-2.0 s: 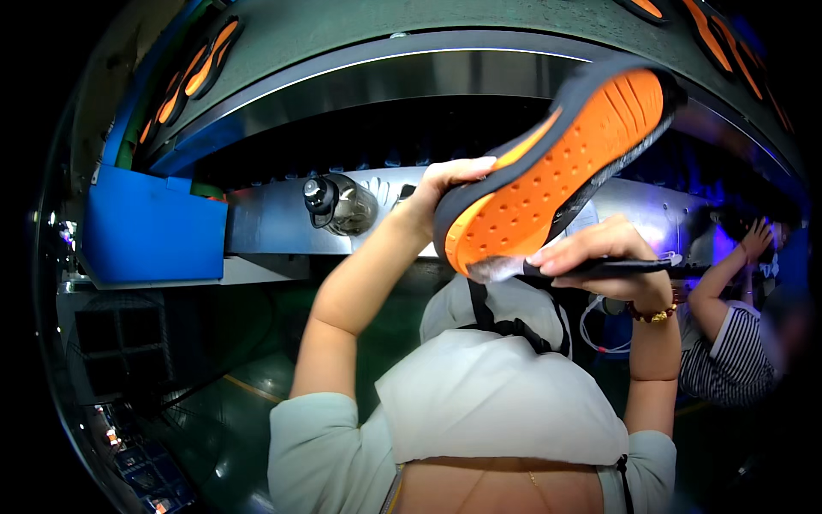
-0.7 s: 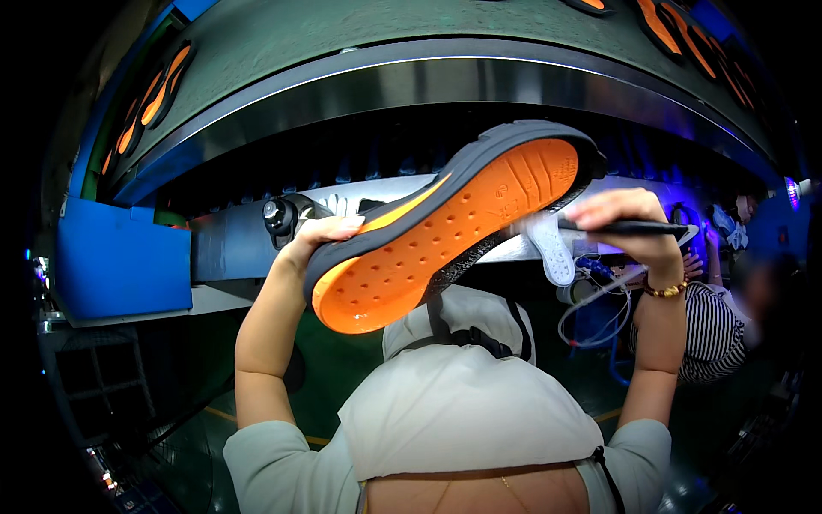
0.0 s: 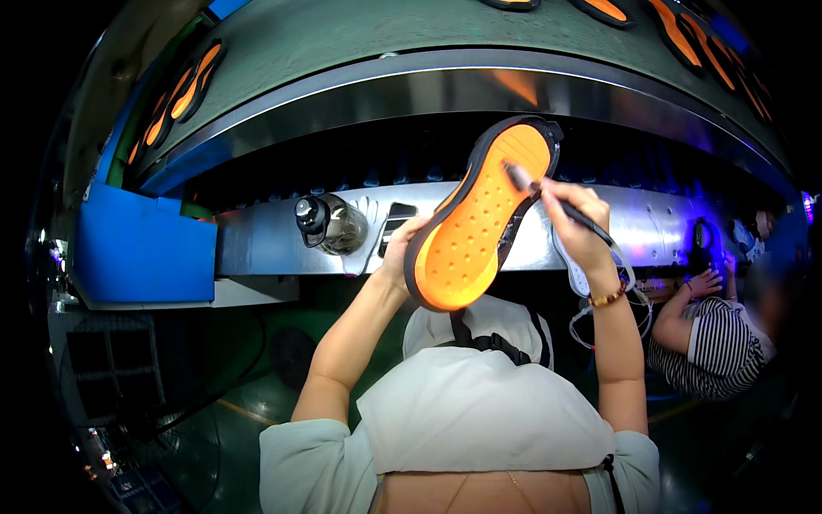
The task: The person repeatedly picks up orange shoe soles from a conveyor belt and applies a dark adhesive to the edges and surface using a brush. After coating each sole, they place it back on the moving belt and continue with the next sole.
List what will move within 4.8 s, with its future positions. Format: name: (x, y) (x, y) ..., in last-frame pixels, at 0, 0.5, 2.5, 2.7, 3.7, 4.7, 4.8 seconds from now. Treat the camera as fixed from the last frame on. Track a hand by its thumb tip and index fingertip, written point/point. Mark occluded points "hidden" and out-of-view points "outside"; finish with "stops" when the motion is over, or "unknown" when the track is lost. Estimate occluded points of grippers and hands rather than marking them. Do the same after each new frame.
orange shoe sole with black rim: (483, 215) (451, 205) (229, 58) stops
orange shoe sole with black rim: (511, 3) (511, 3) (511, 3) (511, 3) (511, 3) outside (510, 7)
black-handled glue brush with tube: (557, 202) (614, 230) (590, 239) stops
blue-framed chair with brown seat: hidden hidden (497, 403) (507, 375) (418, 349) hidden hidden
left hand: (430, 214)/(464, 206) (369, 219)/(408, 211) (359, 83)/(333, 73) (368, 87)/(346, 70) (326, 59)/(324, 64) (474, 14)/(462, 11) (498, 20)/(486, 21)
right hand: (549, 197)/(548, 189) (640, 235)/(626, 219) (447, 366)/(461, 369) (454, 334)/(456, 334) (563, 297)/(556, 306) (597, 281)/(578, 277) (596, 281)/(582, 278)

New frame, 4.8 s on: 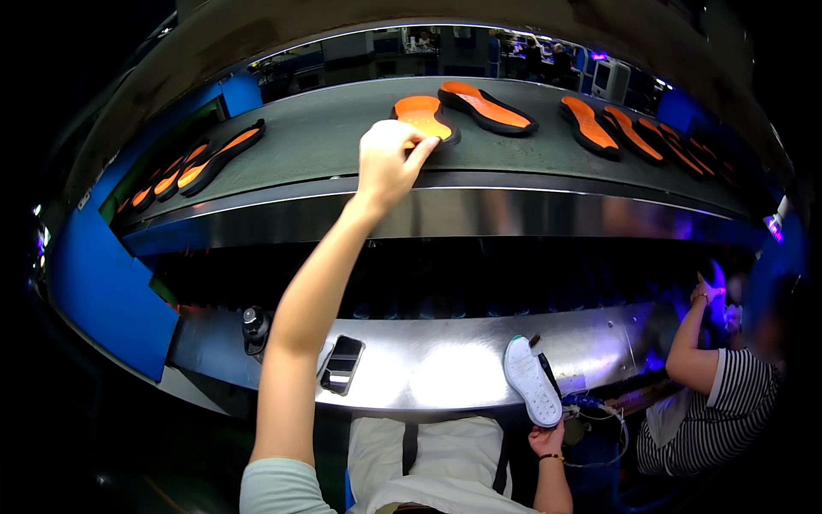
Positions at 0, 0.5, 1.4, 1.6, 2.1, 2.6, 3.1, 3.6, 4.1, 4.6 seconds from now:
orange shoe sole with black rim: (423, 118) (430, 287) (436, 373) (436, 378) (454, 386) (423, 381) (414, 368) (393, 342) (377, 327) (403, 280)
black-handled glue brush with tube: (546, 368) (546, 368) (481, 350) (479, 338) (477, 340) (469, 354) (464, 392) (476, 391) (497, 399) (470, 381)
left hand: (431, 143)/(421, 145) (360, 361)/(391, 331) (381, 348)/(430, 338) (381, 356)/(430, 346) (407, 362)/(454, 356) (363, 353)/(418, 340) (351, 342)/(401, 326) (332, 320)/(381, 296) (311, 304)/(357, 280) (299, 342)/(377, 295)
right hand: (564, 413)/(548, 412) (599, 383)/(586, 366) (488, 353)/(484, 340) (484, 338)/(479, 328) (468, 342)/(464, 333) (460, 360)/(453, 349) (453, 402)/(443, 391) (469, 404)/(462, 391) (492, 414)/(485, 401) (485, 389)/(478, 372)

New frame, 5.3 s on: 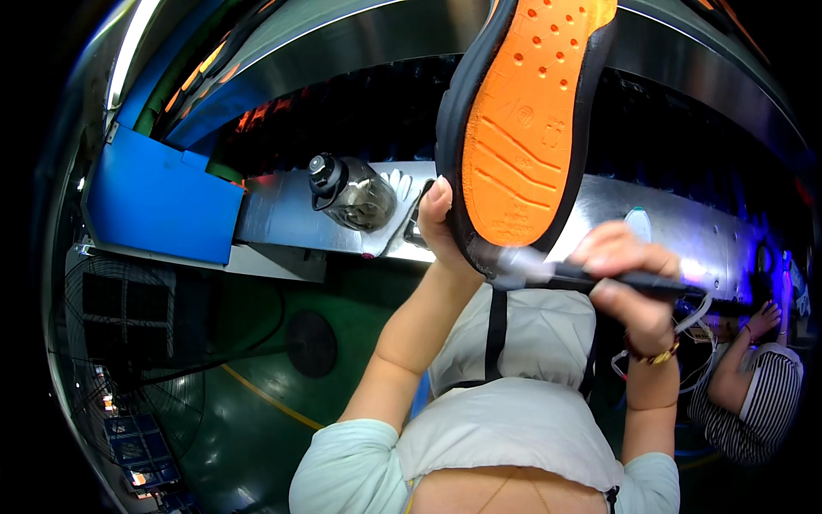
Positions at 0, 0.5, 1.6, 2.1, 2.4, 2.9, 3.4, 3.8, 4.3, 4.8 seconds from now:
orange shoe sole with black rim: (529, 103) (539, 117) (540, 260) (489, 192) (537, 225) (525, 225) (508, 207) (466, 177) (456, 166) (562, 159)
black-handled glue brush with tube: (591, 276) (575, 327) (629, 307) (599, 248) (594, 183) (608, 253) (594, 262) (606, 285) (605, 300) (595, 282)
left hand: (424, 184)/(471, 153) (418, 171)/(473, 143) (476, 229)/(507, 238) (445, 170)/(503, 161) (483, 184)/(556, 189) (463, 185)/(540, 183) (436, 180)/(510, 159) (389, 168)/(482, 117) (371, 153)/(483, 103) (465, 200)/(519, 196)
right hand: (592, 297)/(590, 270) (567, 347)/(559, 328) (620, 321)/(607, 313) (595, 261)/(593, 239) (582, 184)/(579, 167) (592, 256)/(588, 241) (574, 272)/(568, 252) (589, 306)/(588, 284) (601, 306)/(598, 288) (601, 299)/(596, 277)

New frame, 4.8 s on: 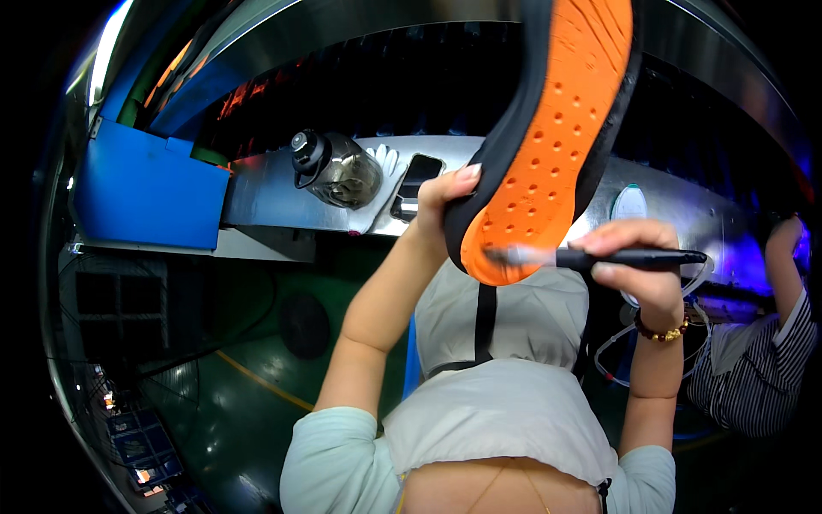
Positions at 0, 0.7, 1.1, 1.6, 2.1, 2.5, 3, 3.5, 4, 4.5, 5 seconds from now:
orange shoe sole with black rim: (555, 128) (550, 233) (527, 230) (514, 221) (519, 179) outside (232, 7) stops
orange shoe sole with black rim: hidden hidden hidden hidden outside outside outside outside (532, 204) (527, 193) (532, 217)
black-handled glue brush with tube: (591, 258) (621, 277) (643, 258) (667, 245) (616, 214) (639, 200) (643, 231) (652, 210) (600, 191) (559, 193) (577, 176)
left hand: (450, 170)/(509, 165) (521, 202)/(533, 227) (459, 198)/(481, 216) (425, 210)/(463, 214) (443, 187)/(486, 188) (227, 23)/outside outside (423, 74)/(438, 36) (478, 156)/(543, 166) (469, 147)/(526, 140) (464, 156)/(535, 146)
right hand: (597, 276)/(592, 253) (613, 295)/(600, 284) (634, 274)/(625, 259) (655, 261)/(645, 240) (612, 225)/(609, 205) (652, 210)/(648, 190) (646, 238)/(650, 224) (656, 217)/(660, 203) (602, 194)/(600, 180) (544, 183)/(543, 173) (560, 184)/(556, 170)

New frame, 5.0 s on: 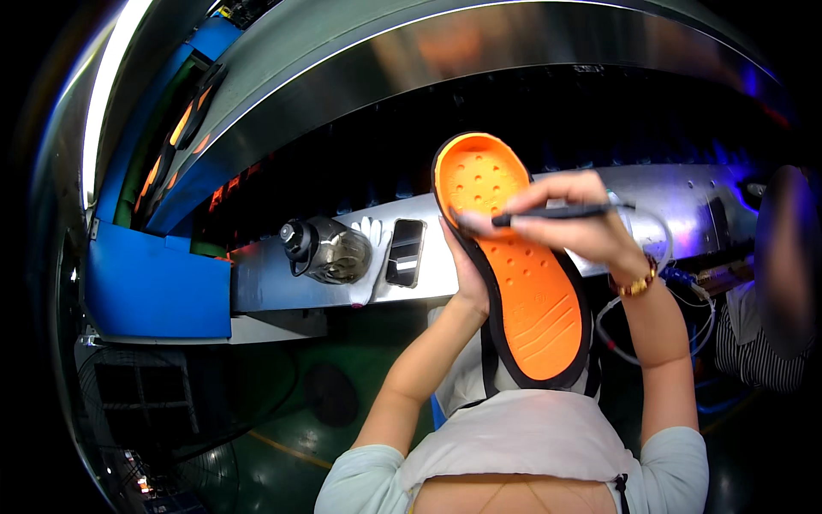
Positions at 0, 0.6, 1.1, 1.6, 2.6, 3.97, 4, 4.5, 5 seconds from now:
orange shoe sole with black rim: (511, 260) (468, 232) (423, 209) (409, 191) (478, 151) (519, 276) (518, 275) (472, 214) (515, 231)
black-handled glue brush with tube: (537, 215) (552, 229) (576, 256) (579, 297) (553, 285) (626, 284) (630, 279) (581, 249) (547, 199)
left hand: (435, 220)/(498, 191) (380, 225)/(442, 171) (320, 224)/(397, 141) (301, 198)/(356, 131) (400, 212)/(430, 191) (444, 252)/(472, 260) (437, 250)/(464, 258) (413, 207)/(471, 193) (460, 221)/(519, 210)
right hand: (523, 227)/(516, 214) (539, 249)/(529, 234) (564, 277)/(559, 262) (574, 317)/(564, 303) (552, 302)/(542, 287) (613, 296)/(602, 288) (619, 299)/(608, 290) (585, 262)/(575, 239) (533, 204)/(531, 193)

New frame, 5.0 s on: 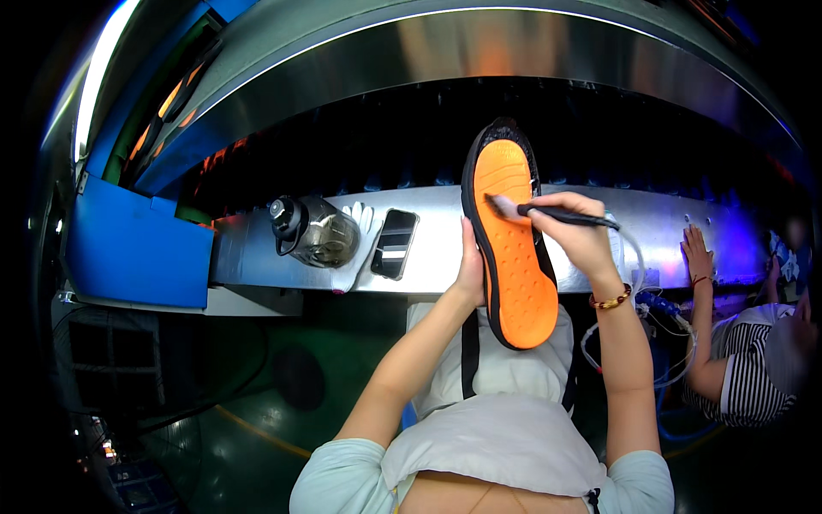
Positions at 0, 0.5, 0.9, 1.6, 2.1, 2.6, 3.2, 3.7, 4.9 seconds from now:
orange shoe sole with black rim: (511, 238) (486, 237) (426, 218) (427, 197) (524, 247) (511, 292) (496, 284) (499, 240) (498, 262)
black-handled glue brush with tube: (550, 212) (540, 246) (555, 333) (560, 305) (549, 333) (581, 314) (615, 277) (612, 195) (554, 289)
left hand: (458, 220)/(518, 218) (417, 234)/(488, 211) (358, 235)/(415, 184) (329, 212)/(410, 156) (452, 246)/(494, 253) (474, 257)/(496, 275) (405, 277)/(438, 285) (427, 248)/(467, 237) (439, 304)/(472, 278)
right hand: (536, 215)/(534, 203) (524, 252)/(517, 237) (541, 348)/(533, 334) (567, 320)/(562, 303) (549, 348)/(538, 336) (576, 330)/(567, 322) (607, 294)/(601, 281) (596, 199)/(593, 190) (561, 266)/(545, 210)

